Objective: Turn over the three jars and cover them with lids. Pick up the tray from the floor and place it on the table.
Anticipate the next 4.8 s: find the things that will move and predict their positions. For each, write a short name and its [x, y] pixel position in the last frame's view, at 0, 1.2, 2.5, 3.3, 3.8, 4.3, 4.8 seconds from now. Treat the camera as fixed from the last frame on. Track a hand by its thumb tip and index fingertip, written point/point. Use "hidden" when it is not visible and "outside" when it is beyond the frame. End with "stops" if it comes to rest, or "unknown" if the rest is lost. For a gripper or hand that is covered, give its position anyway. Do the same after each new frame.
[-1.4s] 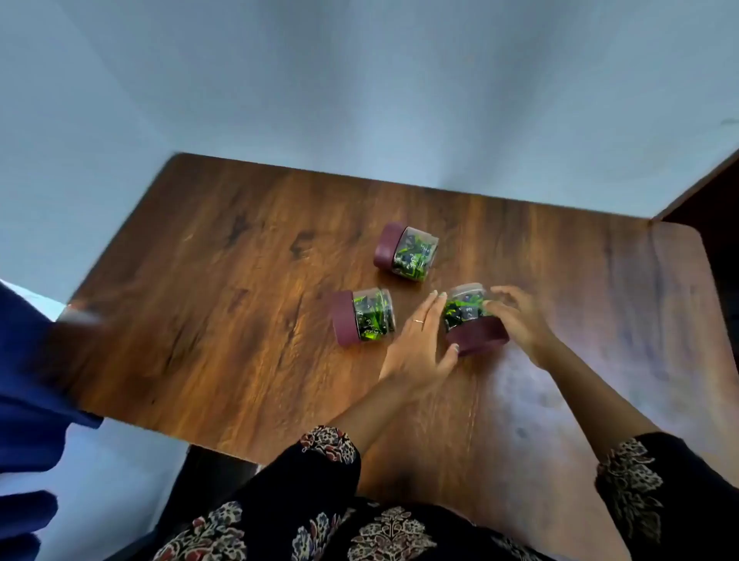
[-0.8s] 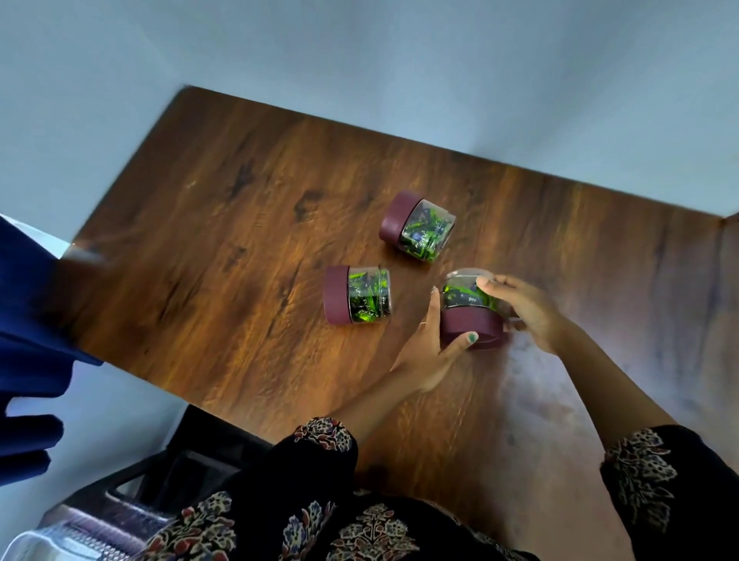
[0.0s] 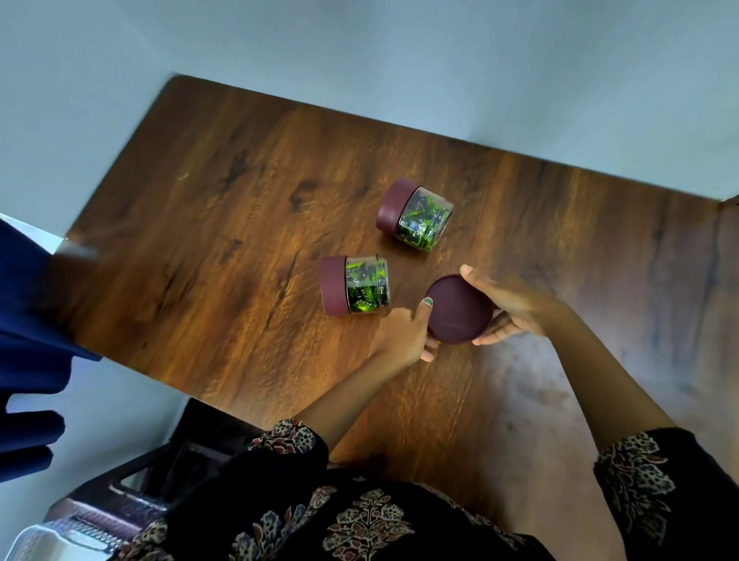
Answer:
glass jar with maroon lid: [354, 285] [337, 272] [356, 294] stops
glass jar with maroon lid: [415, 215] [415, 215] [408, 217] [414, 218] [422, 232] stops
left hand: [429, 298]/[435, 329] [330, 299]/[309, 273] [368, 202]/[373, 224] [400, 226]/[387, 211] [389, 214]/[372, 176] [289, 305]/[263, 264] [94, 502]/[48, 468]
right hand: [461, 268]/[464, 299] [325, 309]/[352, 237] [385, 228]/[415, 175] [403, 254]/[442, 195] [419, 216]/[442, 168] [313, 291]/[311, 241] [107, 502]/[75, 457]

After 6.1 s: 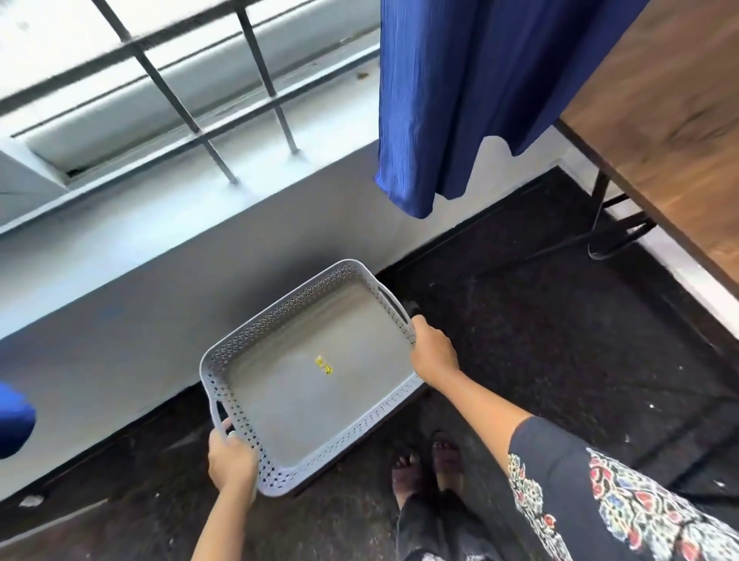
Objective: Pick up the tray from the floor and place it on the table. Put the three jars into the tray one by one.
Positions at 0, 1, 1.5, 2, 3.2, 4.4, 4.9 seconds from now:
gray perforated plastic tray: [314, 376] [661, 235] outside outside stops

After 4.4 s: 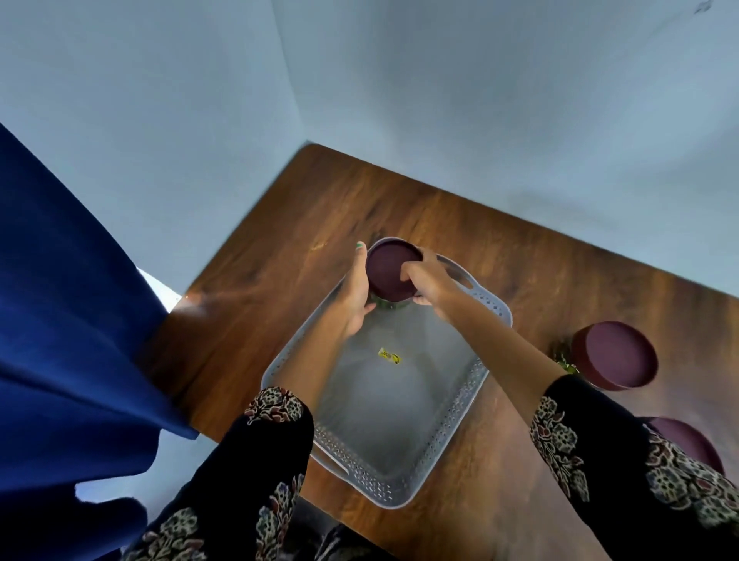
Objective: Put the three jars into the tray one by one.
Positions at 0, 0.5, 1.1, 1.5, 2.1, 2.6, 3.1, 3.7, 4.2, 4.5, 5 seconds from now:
glass jar with maroon lid: [684, 444] [684, 444] [684, 444] [684, 444] [684, 444] [684, 444] [672, 462] [510, 380] [402, 408] [404, 431] [396, 426]
glass jar with maroon lid: [608, 356] [608, 356] [604, 350] [471, 309] [397, 346] stops
left hand: [360, 243]/[386, 257] [499, 334]/[505, 327] [633, 355]/[563, 337] [451, 310]/[439, 294] [367, 326]/[371, 330] [626, 442]/[600, 412] [690, 482]/[632, 433] [496, 388]/[481, 351] [378, 387]/[386, 369] [375, 408]/[395, 419] [372, 407]/[377, 431]
right hand: [402, 276]/[410, 251] [592, 301]/[590, 302] [621, 326]/[627, 323] [488, 277]/[486, 265] [413, 320]/[422, 322] [679, 393]/[673, 416] [689, 443]/[680, 437] [534, 382]/[530, 351] [422, 419]/[424, 374] [415, 434]/[416, 414] [417, 426]/[423, 404]

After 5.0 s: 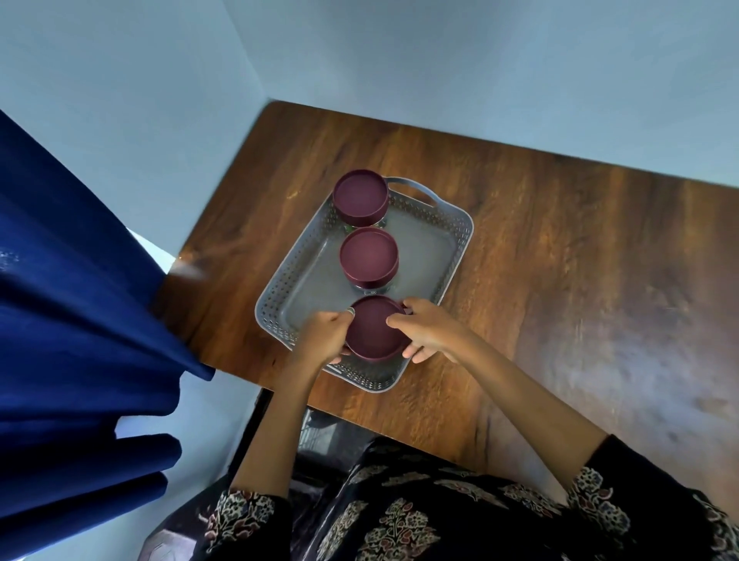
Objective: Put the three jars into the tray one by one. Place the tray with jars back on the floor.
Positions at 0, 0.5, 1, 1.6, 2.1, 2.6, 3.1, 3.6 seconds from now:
glass jar with maroon lid: [376, 327] [375, 330] [376, 330] [359, 338] [280, 445] outside outside outside
glass jar with maroon lid: [361, 198] [361, 198] [362, 198] [364, 196] [283, 254] [106, 516] outside outside
glass jar with maroon lid: [368, 259] [368, 259] [369, 259] [364, 261] [284, 340] outside outside outside
gray perforated plastic tray: [364, 285] [364, 285] [368, 286] [362, 287] [294, 371] outside outside outside
left hand: [351, 310]/[359, 331] [290, 328]/[247, 332] [318, 357]/[308, 345] [293, 364]/[275, 338] [191, 480]/[187, 447] outside outside outside
right hand: [390, 317]/[398, 305] [439, 196]/[433, 190] [424, 199]/[423, 205] [430, 199]/[429, 206] [362, 252]/[363, 257] [207, 489]/[214, 479] outside outside

